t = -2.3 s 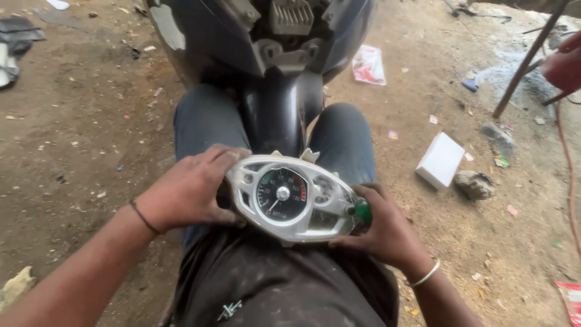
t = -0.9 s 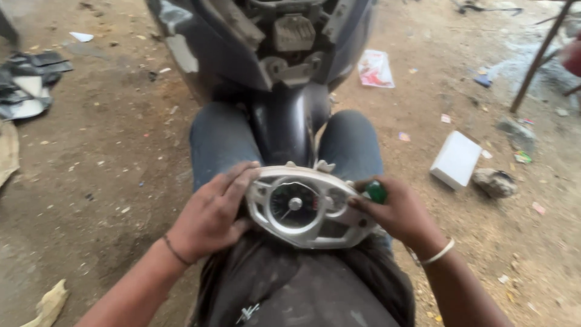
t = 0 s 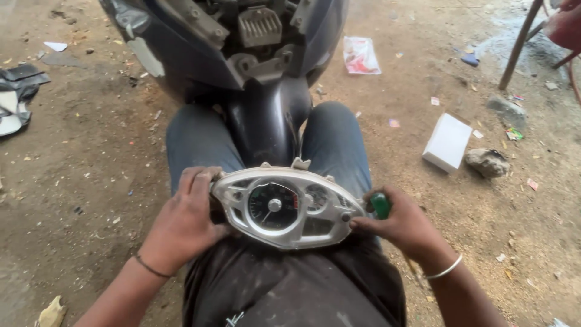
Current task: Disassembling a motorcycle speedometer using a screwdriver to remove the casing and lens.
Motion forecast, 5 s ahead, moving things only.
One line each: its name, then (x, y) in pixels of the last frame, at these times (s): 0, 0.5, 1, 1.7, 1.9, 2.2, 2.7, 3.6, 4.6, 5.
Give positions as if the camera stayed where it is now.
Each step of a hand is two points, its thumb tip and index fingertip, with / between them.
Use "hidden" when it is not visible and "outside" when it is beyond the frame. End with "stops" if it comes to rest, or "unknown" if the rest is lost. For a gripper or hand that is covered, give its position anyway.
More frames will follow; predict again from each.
speedometer body with dials: (287, 209) (289, 212) (289, 218) (288, 215) (286, 215) (283, 213) (287, 210) (292, 224) stops
clear plastic lens cover: (289, 207) (292, 210) (292, 215) (291, 213) (288, 213) (286, 211) (290, 208) (301, 203) (337, 179) (347, 182)
silver and black inner bezel: (290, 210) (292, 213) (292, 218) (291, 216) (288, 216) (286, 214) (290, 211) (303, 205) (333, 189) (341, 189)
green-handled screwdriver: (380, 206) (377, 203) (382, 217) (376, 211) (383, 221) (389, 229) (386, 220) (396, 222) (379, 247) (386, 247)
left hand: (239, 229)/(215, 167) (238, 231)/(215, 170) (227, 221)/(218, 170) (234, 235)/(221, 173) (233, 239)/(219, 166) (233, 240)/(217, 164) (242, 240)/(233, 166) (268, 224)/(246, 160) (316, 172)/(268, 140) (316, 175)/(267, 122)
right hand: (351, 221)/(363, 207) (355, 226)/(366, 216) (354, 242)/(369, 232) (357, 227)/(362, 220) (358, 227)/(366, 223) (361, 220)/(360, 215) (357, 219)/(358, 212) (377, 206)/(371, 217) (368, 196)/(349, 192) (376, 199)/(360, 192)

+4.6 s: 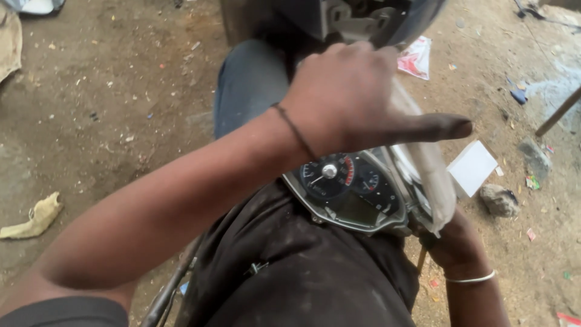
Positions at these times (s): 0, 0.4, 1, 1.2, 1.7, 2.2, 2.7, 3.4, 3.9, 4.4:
clear plastic lens cover: (422, 163) (430, 170) (442, 178) (444, 178) (447, 180) (445, 172) (443, 168) (448, 174) (459, 154) (470, 130)
silver and black inner bezel: (413, 173) (419, 175) (429, 183) (431, 183) (436, 183) (435, 178) (433, 172) (438, 177) (456, 156) (467, 133)
green-handled screwdriver: (425, 245) (426, 248) (424, 249) (424, 248) (422, 245) (420, 242) (419, 240) (420, 240) (437, 234) (436, 232)
left hand: (453, 143)/(372, 96) (454, 147)/(382, 75) (471, 160)/(397, 87) (483, 162)/(408, 95) (512, 162)/(433, 83) (503, 146)/(424, 78) (496, 131)/(416, 72) (507, 141)/(424, 81) (572, 77)/(463, 68) (539, 28)/(482, 51)
right hand: (433, 193)/(408, 183) (435, 198)/(415, 187) (444, 203)/(418, 188) (446, 207)/(423, 189) (452, 195)/(423, 185) (446, 192)/(420, 187) (447, 191)/(422, 183) (450, 197)/(426, 193) (486, 215)/(430, 195) (448, 196)/(440, 211)

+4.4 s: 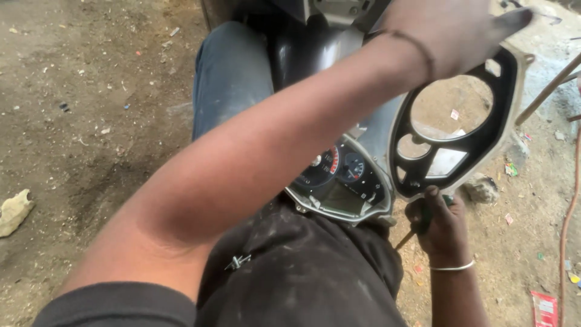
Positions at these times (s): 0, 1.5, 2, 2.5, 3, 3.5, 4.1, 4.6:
clear plastic lens cover: (456, 123) (450, 126) (454, 139) (461, 144) (459, 143) (462, 151) (467, 157) (477, 161)
silver and black inner bezel: (452, 125) (446, 128) (450, 140) (458, 146) (456, 145) (459, 153) (464, 159) (474, 163)
green-handled screwdriver: (419, 223) (415, 217) (424, 224) (429, 230) (429, 233) (432, 231) (436, 237) (434, 243)
left hand: (528, 19)/(470, 42) (383, 162)/(375, 157) (371, 176)/(372, 168) (376, 172)/(369, 163) (370, 149)/(358, 140) (414, 183)/(398, 183) (419, 175)/(388, 171) (293, 82)/(286, 84)
right hand: (432, 188)/(424, 203) (434, 190)/(424, 201) (445, 199)/(430, 212) (451, 207)/(433, 219) (449, 213)/(432, 225) (455, 213)/(437, 222) (459, 217)/(438, 228) (472, 222)/(449, 221)

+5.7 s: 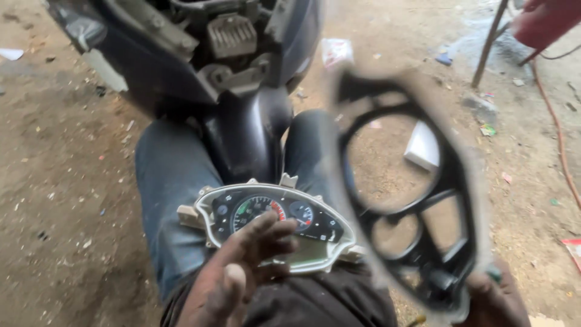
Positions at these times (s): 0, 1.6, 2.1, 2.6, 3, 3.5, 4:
clear plastic lens cover: (409, 191) (258, 254) (252, 245) (245, 235) (240, 226) (243, 219) (241, 229)
silver and black inner bezel: (409, 193) (260, 256) (274, 252) (293, 246) (300, 233) (311, 225) (300, 225)
green-handled screwdriver: (492, 274) hidden (412, 288) (335, 307) (346, 302) (351, 287) (352, 267)
left hand: (226, 270)/(270, 217) (226, 247)/(277, 223) unknown

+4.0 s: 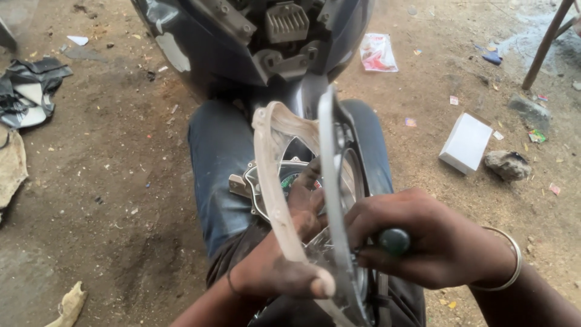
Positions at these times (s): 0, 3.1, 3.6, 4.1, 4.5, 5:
clear plastic lens cover: (286, 200) hidden hidden hidden (274, 215) (322, 185)
silver and black inner bezel: (343, 200) (523, 236) (354, 225) (296, 223) (283, 214) (322, 189)
green-handled screwdriver: (393, 242) hidden hidden hidden (408, 316) (455, 237)
right hand: (361, 268)/(354, 258) (557, 260)/(538, 244) (359, 296)/(348, 286) (412, 316)/(388, 294) (371, 301)/(357, 275) (447, 263)/(400, 221)

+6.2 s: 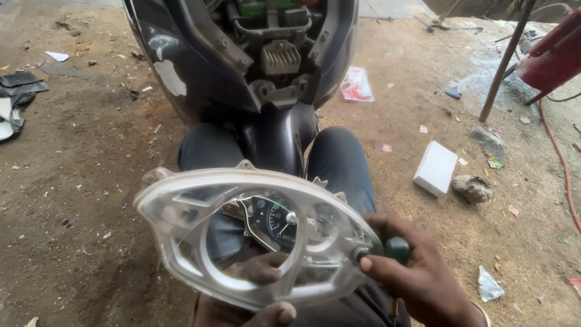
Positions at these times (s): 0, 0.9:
clear plastic lens cover: (259, 238) (139, 216)
silver and black inner bezel: (261, 242) (142, 219)
green-handled screwdriver: (397, 253) (435, 247)
left hand: (289, 313)/(282, 279) (149, 260)/(148, 228)
right hand: (367, 263)/(362, 232) (400, 240)/(407, 229)

